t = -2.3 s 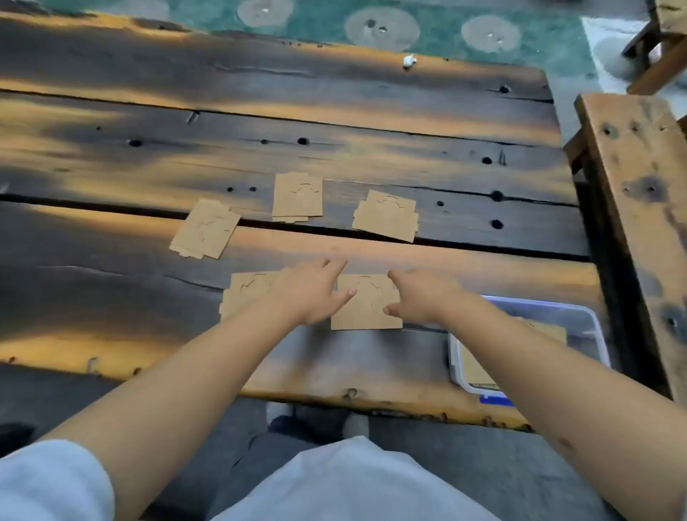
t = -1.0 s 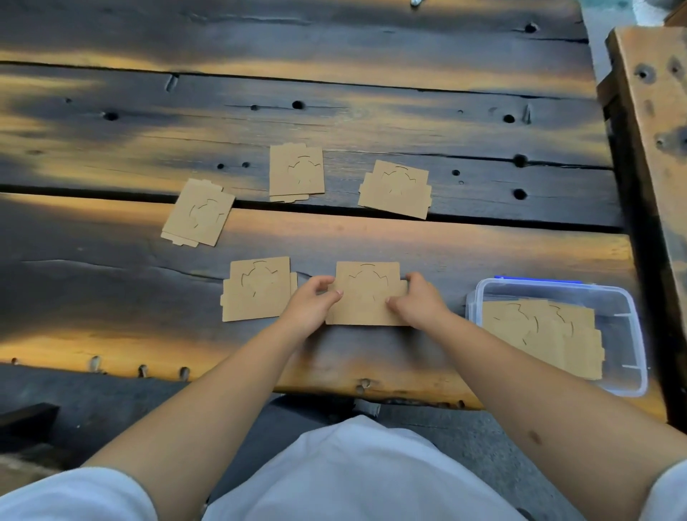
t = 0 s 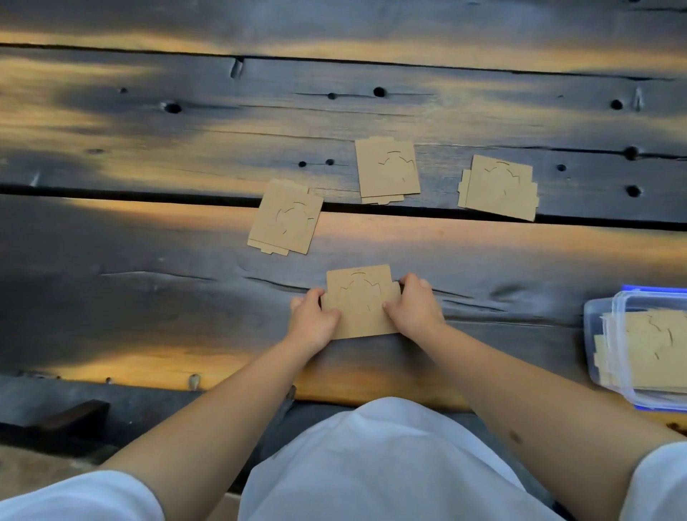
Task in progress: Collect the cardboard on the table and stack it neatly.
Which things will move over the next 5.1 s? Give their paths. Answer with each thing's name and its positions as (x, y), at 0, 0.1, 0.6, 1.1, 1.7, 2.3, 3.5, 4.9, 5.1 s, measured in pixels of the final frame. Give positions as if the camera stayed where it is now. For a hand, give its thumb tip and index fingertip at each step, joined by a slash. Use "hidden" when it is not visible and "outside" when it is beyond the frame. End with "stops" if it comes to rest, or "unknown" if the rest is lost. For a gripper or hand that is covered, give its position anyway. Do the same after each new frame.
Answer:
brown cardboard piece: (361, 302) (360, 301) (359, 306) (392, 293) (493, 227) (506, 186) (440, 206) (380, 170) (359, 176)
brown cardboard piece: (386, 170) (386, 170) (386, 170) (386, 170) (386, 170) (386, 170) (386, 170) (378, 211) (363, 219)
left hand: (334, 308)/(329, 293) (331, 308)/(325, 292) (329, 305)/(325, 302) (361, 281)/(345, 284) (458, 216)/(453, 213) (472, 181)/(473, 175) (412, 207)/(405, 190) (368, 175)/(359, 145) (345, 183)/(340, 149)
right hand: (387, 300)/(401, 285) (385, 300)/(401, 285) (378, 307)/(398, 293) (407, 299)/(419, 292) (503, 241)/(518, 225) (517, 196)/(534, 181) (457, 213)/(467, 200) (395, 178)/(407, 164) (377, 184)/(386, 167)

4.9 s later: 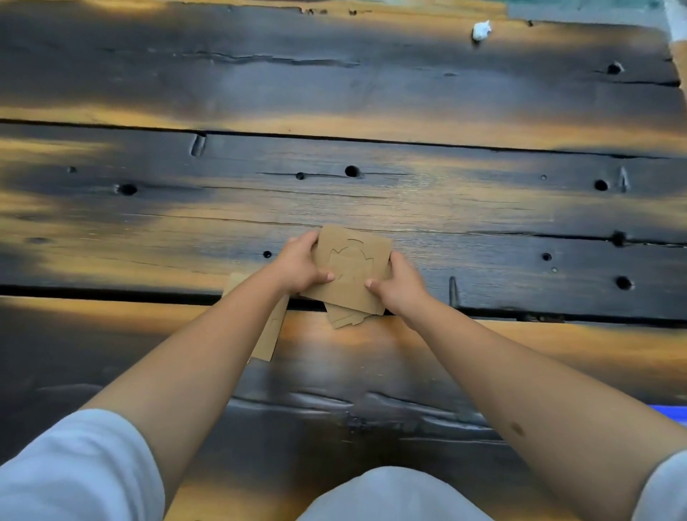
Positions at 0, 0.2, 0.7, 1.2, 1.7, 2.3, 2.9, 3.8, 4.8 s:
brown cardboard piece: (349, 270) (325, 282) (272, 334) (269, 312) (283, 329) (398, 422) (421, 462) (400, 448) (399, 469)
brown cardboard piece: (348, 313) (330, 329) hidden hidden hidden hidden hidden hidden hidden
brown cardboard piece: (258, 317) (258, 317) (258, 317) (248, 351) hidden hidden hidden hidden hidden
left hand: (336, 275)/(327, 237) (308, 292)/(304, 251) (249, 348)/(235, 331) (243, 315)/(225, 298) (261, 338)/(242, 296) (365, 428)/(357, 408) (395, 466)/(394, 421) (356, 480)/(344, 411) (320, 451)/(334, 451)
right hand: (366, 279)/(380, 258) (344, 290)/(355, 266) (289, 345)/(305, 319) (277, 324)/(295, 306) (293, 337)/(307, 308) (427, 433)/(438, 387) (434, 463)/(458, 415) (421, 460)/(438, 423) (419, 463)/(431, 430)

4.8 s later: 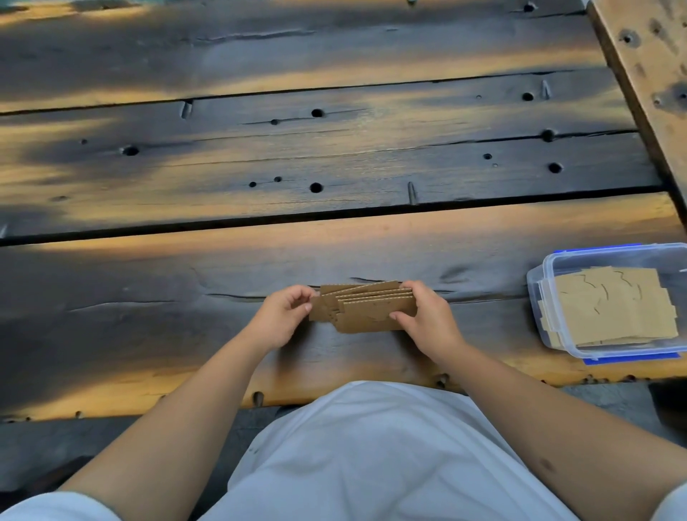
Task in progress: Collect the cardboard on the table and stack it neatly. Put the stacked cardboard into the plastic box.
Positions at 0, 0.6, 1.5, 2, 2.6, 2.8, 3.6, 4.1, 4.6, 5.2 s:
brown cardboard piece: (375, 315) (382, 317) (384, 312) (380, 306) (468, 292) (534, 289) (604, 304) (599, 305) (612, 306) (626, 308)
left hand: (308, 306)/(318, 304) (356, 319)/(350, 306) (356, 315)/(344, 301) (351, 305)/(339, 296) (445, 292)/(431, 289) (511, 285)/(498, 274) (578, 306)/(571, 304) (578, 306)/(563, 306) (615, 281)/(590, 238) (609, 287)/(569, 210)
right hand: (391, 312)/(399, 287) (396, 320)/(413, 292) (409, 319)/(408, 303) (406, 314)/(409, 297) (510, 297)/(506, 282) (580, 295)/(575, 281) (644, 306)/(647, 301) (650, 300)/(655, 286) (641, 292)/(649, 272) (626, 306)/(637, 215)

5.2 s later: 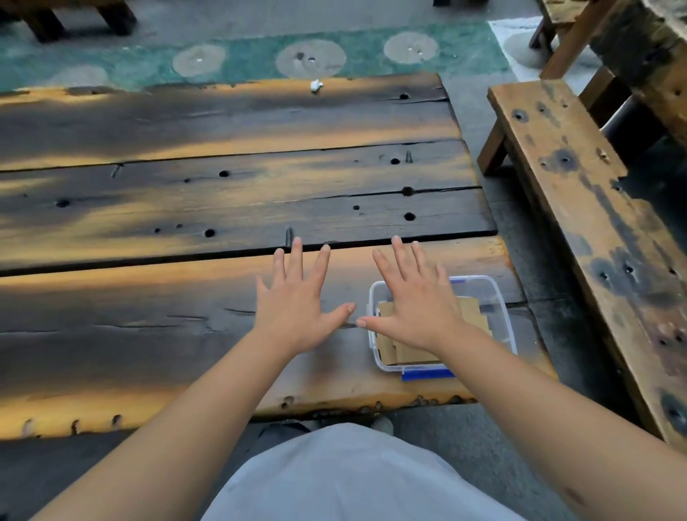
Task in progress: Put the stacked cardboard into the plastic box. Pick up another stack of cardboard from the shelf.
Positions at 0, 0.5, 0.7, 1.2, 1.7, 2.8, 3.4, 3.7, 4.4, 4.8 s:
left hand: (351, 302)/(324, 244) (327, 303)/(310, 242) (336, 310)/(331, 248) (447, 371)/(466, 298) outside unknown
right hand: (357, 317)/(378, 247) (337, 324)/(371, 260) (346, 332)/(389, 271) (443, 398)/(515, 350) outside unknown

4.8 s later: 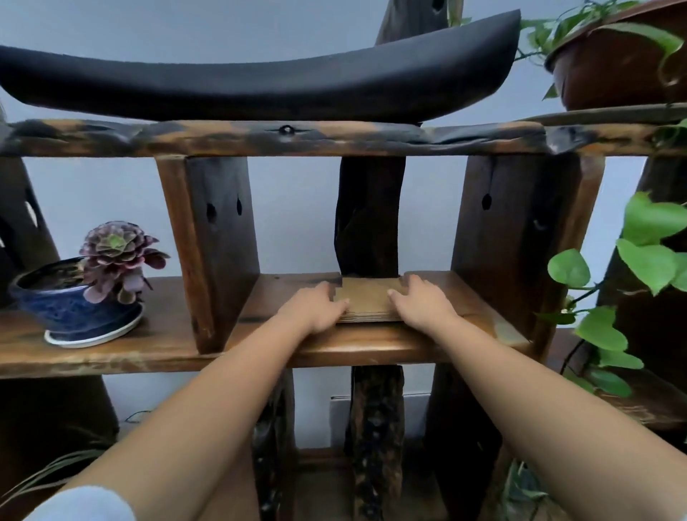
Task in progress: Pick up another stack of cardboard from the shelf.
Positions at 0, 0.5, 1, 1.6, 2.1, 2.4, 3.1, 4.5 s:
stack of brown cardboard: (369, 299) (374, 299) (374, 293) (370, 287) (368, 293) (367, 313) (353, 393) hidden
left hand: (349, 299)/(328, 289) (343, 296)/(338, 294) (345, 299)/(344, 278) (345, 296)/(331, 268) (343, 305)/(337, 287) (343, 329)/(335, 309) (323, 428)/(310, 391) unknown
right hand: (390, 290)/(407, 280) (399, 291)/(407, 286) (392, 293)/(397, 280) (387, 292)/(400, 265) (387, 302)/(391, 288) (388, 328)/(392, 312) (382, 423)/(386, 387) unknown

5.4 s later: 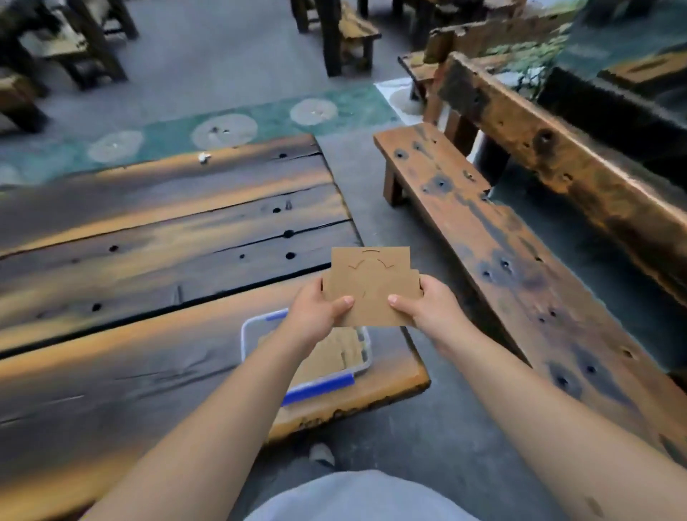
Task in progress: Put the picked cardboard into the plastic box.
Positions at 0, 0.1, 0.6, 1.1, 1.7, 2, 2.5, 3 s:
stack of brown cardboard: (370, 287) (339, 293) (291, 345) (299, 356) (295, 354) (302, 351) stops
left hand: (353, 296)/(344, 281) (322, 305)/(313, 292) (277, 355)/(263, 345) (280, 368)/(270, 353) (291, 362)/(271, 349) (298, 357)/(274, 339) (293, 352)/(282, 344) (298, 352)/(289, 350)
right hand: (386, 297)/(395, 283) (354, 302)/(363, 287) (302, 347)/(317, 326) (310, 358)/(332, 334) (304, 359)/(332, 328) (300, 355)/(329, 322) (305, 351)/(324, 334) (299, 335)/(320, 336)

